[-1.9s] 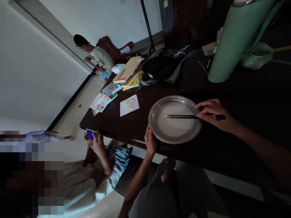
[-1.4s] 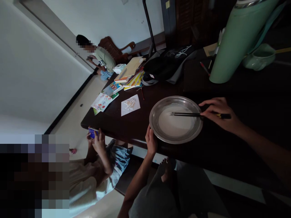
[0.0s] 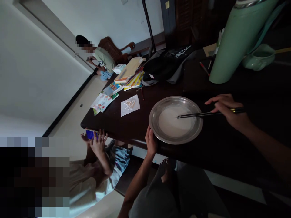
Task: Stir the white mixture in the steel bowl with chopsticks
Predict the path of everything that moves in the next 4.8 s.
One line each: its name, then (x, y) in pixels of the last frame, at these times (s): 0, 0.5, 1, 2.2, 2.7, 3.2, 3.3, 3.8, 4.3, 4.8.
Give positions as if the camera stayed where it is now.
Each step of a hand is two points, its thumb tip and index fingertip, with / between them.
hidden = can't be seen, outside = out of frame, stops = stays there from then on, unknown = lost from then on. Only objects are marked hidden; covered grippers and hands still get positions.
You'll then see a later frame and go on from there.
pair of black chopsticks: (210, 113) (212, 114) (208, 118) (206, 114) (212, 115) (210, 116) (202, 121) (197, 121) (194, 121) (198, 116)
right hand: (212, 105)/(209, 116) (214, 105)/(210, 117) (211, 109)/(208, 119) (210, 107)/(208, 116) (214, 104)/(211, 117) (213, 106)/(210, 118) (205, 112)/(204, 121) (202, 116)/(202, 122) (200, 116)/(200, 121) (203, 113)/(201, 118)

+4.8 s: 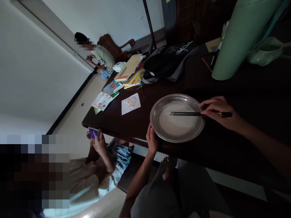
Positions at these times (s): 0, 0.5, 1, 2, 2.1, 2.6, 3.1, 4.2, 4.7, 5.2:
pair of black chopsticks: (201, 114) (208, 112) (214, 111) (213, 115) (202, 119) (198, 119) (197, 119) (212, 111) (217, 112) (216, 113)
right hand: (205, 110)/(203, 116) (211, 106)/(208, 114) (215, 103)/(212, 114) (216, 104)/(212, 116) (206, 112)/(205, 119) (204, 113)/(202, 120) (203, 115)/(201, 119) (215, 104)/(211, 114) (219, 101)/(216, 114) (219, 101)/(215, 114)

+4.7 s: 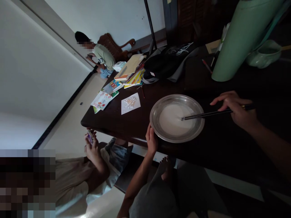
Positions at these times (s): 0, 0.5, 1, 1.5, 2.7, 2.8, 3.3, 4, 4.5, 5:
pair of black chopsticks: (217, 113) (216, 114) (217, 114) (211, 116) (211, 113) (215, 116) (210, 117) (201, 114) (205, 114) (206, 113)
right hand: (220, 102)/(216, 115) (219, 102)/(215, 115) (220, 102)/(215, 115) (214, 106)/(210, 117) (214, 105)/(210, 115) (215, 105)/(212, 117) (213, 108)/(209, 118) (205, 111)/(203, 116) (208, 110)/(205, 116) (209, 109)/(207, 115)

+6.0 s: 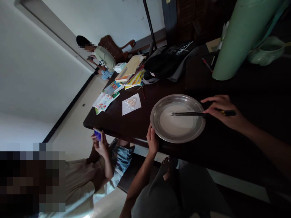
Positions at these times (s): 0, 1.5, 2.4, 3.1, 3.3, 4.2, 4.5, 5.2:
pair of black chopsticks: (203, 113) (216, 111) (216, 113) (202, 119) (214, 113) (213, 112) (202, 118) (211, 117)
right hand: (207, 109)/(204, 115) (218, 102)/(214, 113) (219, 103)/(214, 115) (205, 115)/(203, 119) (217, 104)/(213, 114) (219, 104)/(214, 114) (208, 112)/(205, 118) (216, 107)/(211, 118)

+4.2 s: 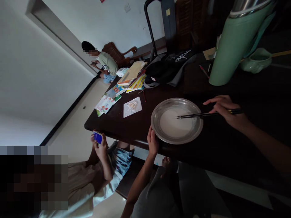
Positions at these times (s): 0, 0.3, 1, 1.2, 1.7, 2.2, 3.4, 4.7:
pair of black chopsticks: (208, 114) (198, 120) (206, 118) (197, 120) (203, 115) (210, 117) (206, 114) (203, 115)
right hand: (212, 107)/(209, 116) (203, 114)/(202, 120) (210, 110)/(206, 119) (204, 115)/(201, 120) (208, 110)/(205, 117) (212, 107)/(209, 118) (209, 107)/(207, 116) (206, 110)/(203, 117)

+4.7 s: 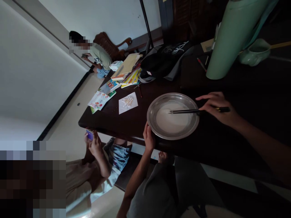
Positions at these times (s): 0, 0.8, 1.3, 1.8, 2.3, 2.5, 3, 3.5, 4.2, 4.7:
pair of black chopsticks: (199, 111) (194, 114) (196, 112) (200, 110) (206, 108) (200, 114) (194, 115) (193, 114) (206, 113) (204, 115)
right hand: (203, 106)/(200, 112) (199, 109)/(198, 115) (200, 108)/(198, 114) (204, 105)/(200, 112) (208, 101)/(205, 111) (203, 107)/(201, 116) (199, 109)/(198, 116) (198, 111)/(197, 115) (210, 103)/(206, 114) (207, 105)/(202, 115)

